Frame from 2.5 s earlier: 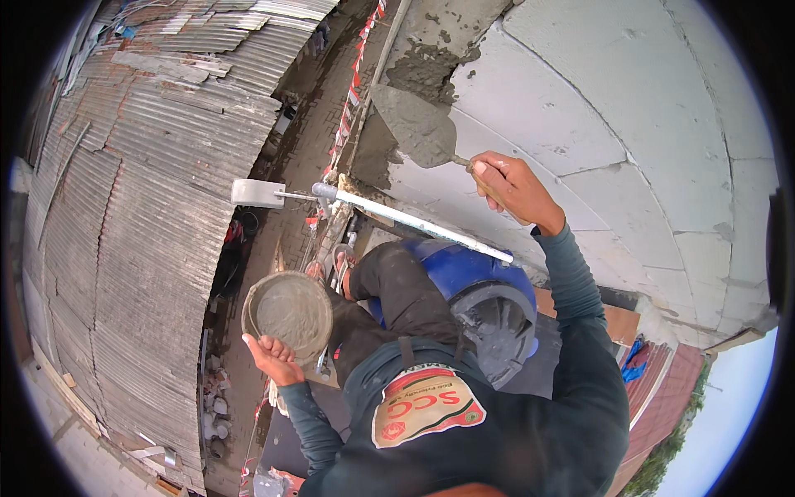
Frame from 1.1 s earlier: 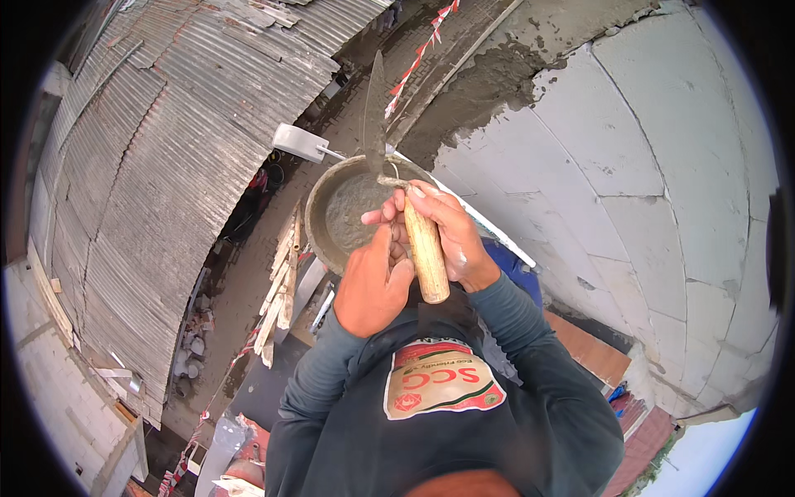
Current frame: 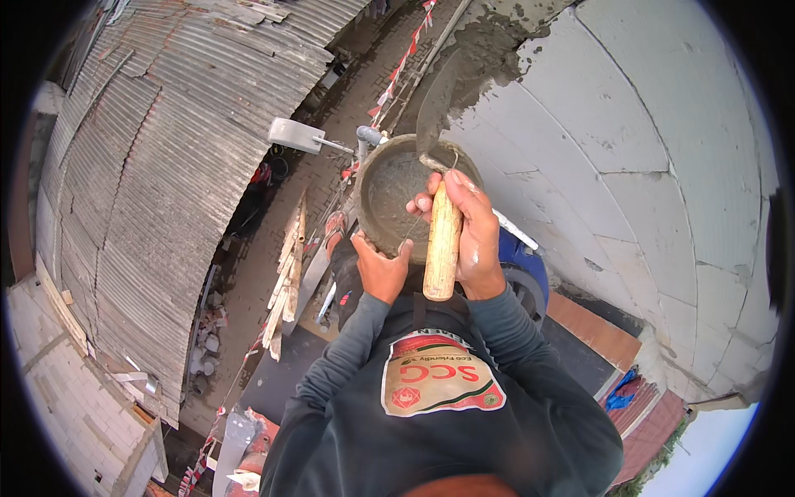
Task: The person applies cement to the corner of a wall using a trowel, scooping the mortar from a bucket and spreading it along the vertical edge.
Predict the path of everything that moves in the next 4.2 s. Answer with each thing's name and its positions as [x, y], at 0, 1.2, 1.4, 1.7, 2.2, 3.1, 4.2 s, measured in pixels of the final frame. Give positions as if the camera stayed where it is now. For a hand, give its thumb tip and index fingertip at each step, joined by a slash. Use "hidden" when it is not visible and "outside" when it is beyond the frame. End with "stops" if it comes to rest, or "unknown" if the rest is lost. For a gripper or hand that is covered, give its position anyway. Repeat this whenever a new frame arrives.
pointed trowel with wooden handle: [430, 124] [458, 185] [420, 201] [432, 209] [412, 240] [430, 220] [440, 126]
small round mortar bucket: [416, 199] [416, 221] [414, 221] [411, 223] [408, 223] [400, 222] [401, 225]
left hand: [406, 241]/[366, 226] [395, 265]/[384, 249] [395, 264]/[384, 246] [392, 268]/[380, 249] [391, 271]/[379, 251] [383, 270]/[371, 248] [386, 275]/[372, 251]
right hand: [454, 176]/[435, 189] [494, 220]/[500, 210] [436, 229]/[441, 224] [466, 233]/[468, 219] [451, 247]/[459, 259] [475, 233]/[478, 242] [458, 135]/[462, 150]

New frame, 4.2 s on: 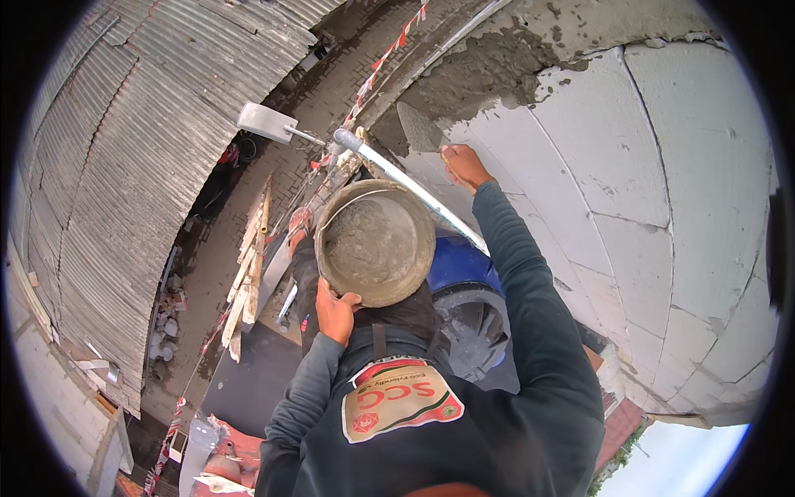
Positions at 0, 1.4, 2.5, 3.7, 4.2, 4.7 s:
pointed trowel with wooden handle: [425, 134] [456, 119] [480, 104] [391, 246] [419, 191] [447, 122]
right hand: [444, 146]/[445, 163] [483, 153]/[478, 164] [477, 147]/[487, 147] [427, 261]/[437, 272] [469, 202]/[466, 223] [461, 159]/[463, 167]

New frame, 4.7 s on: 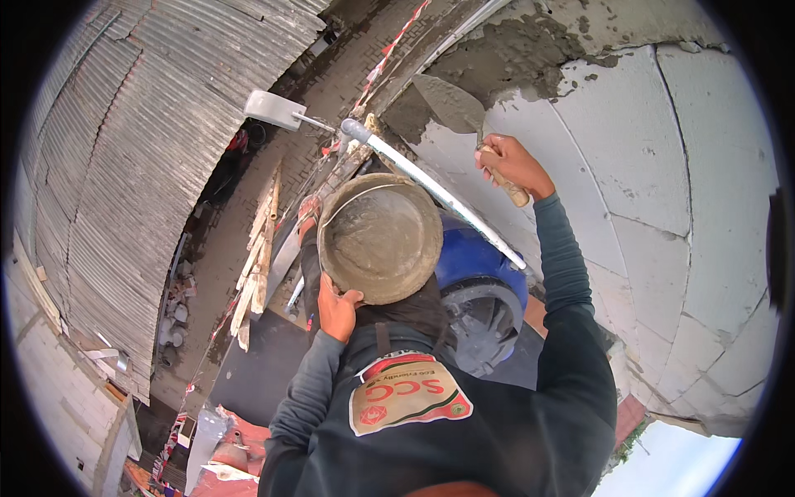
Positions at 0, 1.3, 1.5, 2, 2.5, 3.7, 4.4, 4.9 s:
pointed trowel with wooden handle: [462, 112] [501, 102] [432, 128] [452, 124] [505, 115] [419, 116] [480, 105] [414, 121]
right hand: [476, 151]/[479, 160] [504, 159]/[505, 156] [445, 154]/[448, 156] [478, 148]/[472, 161] [532, 159]/[523, 168] [436, 146]/[445, 138] [482, 152]/[491, 150] [420, 143]/[433, 131]

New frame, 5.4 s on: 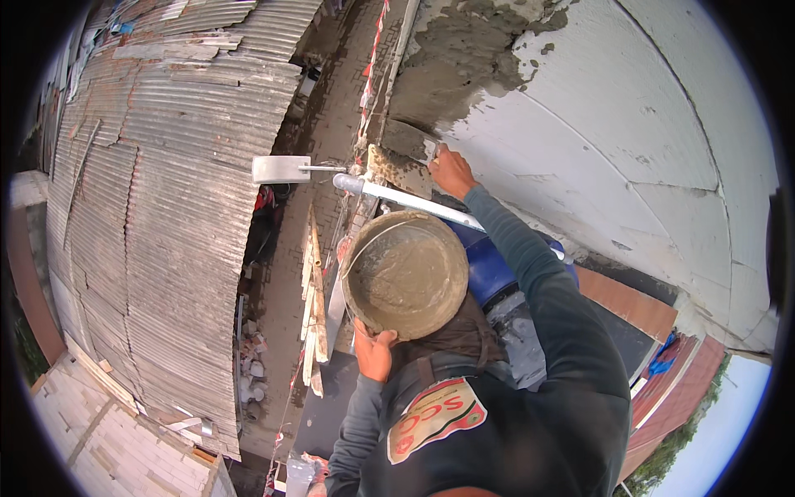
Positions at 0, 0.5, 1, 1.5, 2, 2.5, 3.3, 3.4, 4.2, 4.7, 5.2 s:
pointed trowel with wooden handle: [417, 140] [435, 126] [450, 128] [396, 142] [415, 122] [444, 227] [423, 278] [425, 282] [469, 131] [442, 129] [451, 156]
right hand: [430, 166]/[441, 152] [447, 160]/[459, 153] [476, 174]/[481, 170] [415, 151]/[422, 161] [451, 144]/[453, 158] [494, 250]/[499, 236] [466, 285]/[478, 292] [475, 288]/[486, 296] [520, 147]/[523, 166] [473, 151]/[478, 163] [512, 180]/[510, 193]

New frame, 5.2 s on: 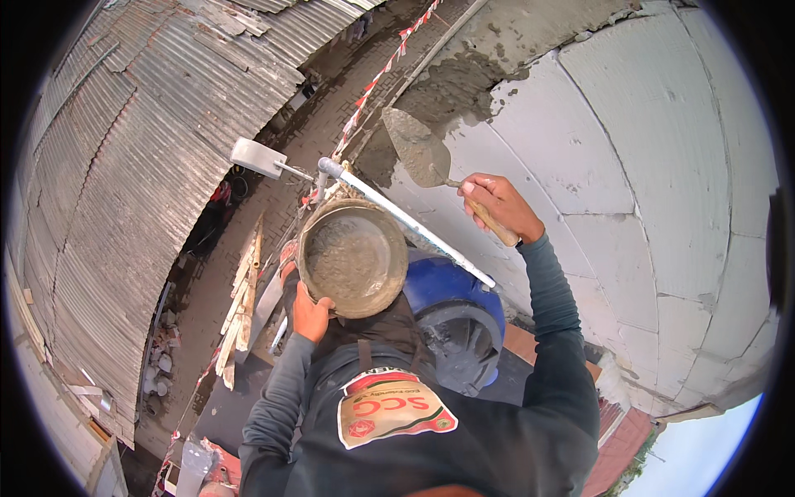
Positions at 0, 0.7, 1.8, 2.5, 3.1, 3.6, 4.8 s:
pointed trowel with wooden handle: [425, 158] [419, 142] [442, 126] [437, 172] [363, 267] [359, 273] [537, 86]
right hand: [467, 184]/[463, 198] [436, 180]/[439, 181] [443, 159]/[449, 162] [474, 222]/[475, 211] [395, 283]/[396, 273] [390, 282]/[400, 287] [581, 127]/[563, 146]

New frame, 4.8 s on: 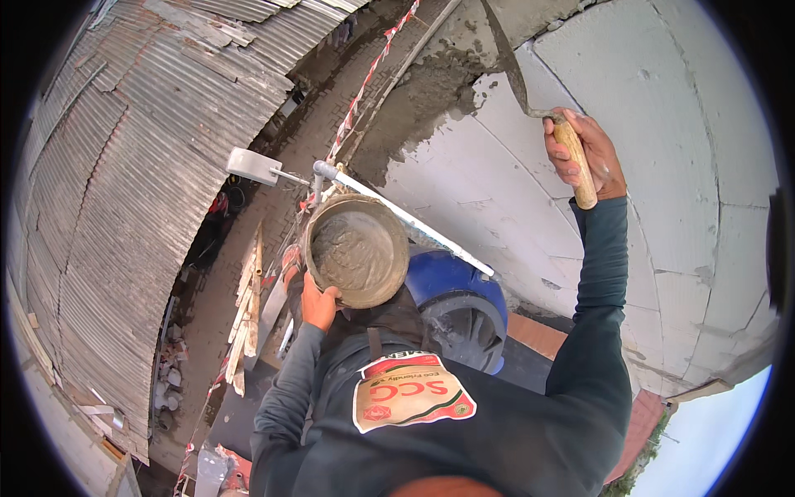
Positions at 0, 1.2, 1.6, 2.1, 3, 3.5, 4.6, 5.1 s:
pointed trowel with wooden handle: [515, 78] [469, 124] [455, 126] [474, 132] [424, 178] [361, 254] [381, 239] [441, 152]
right hand: [561, 114]/[544, 133] [506, 165]/[500, 178] [510, 147]/[497, 166] [485, 186]/[493, 177] [457, 225]/[458, 216] [390, 264]/[396, 262] [425, 247]/[421, 254] [473, 168]/[466, 185]

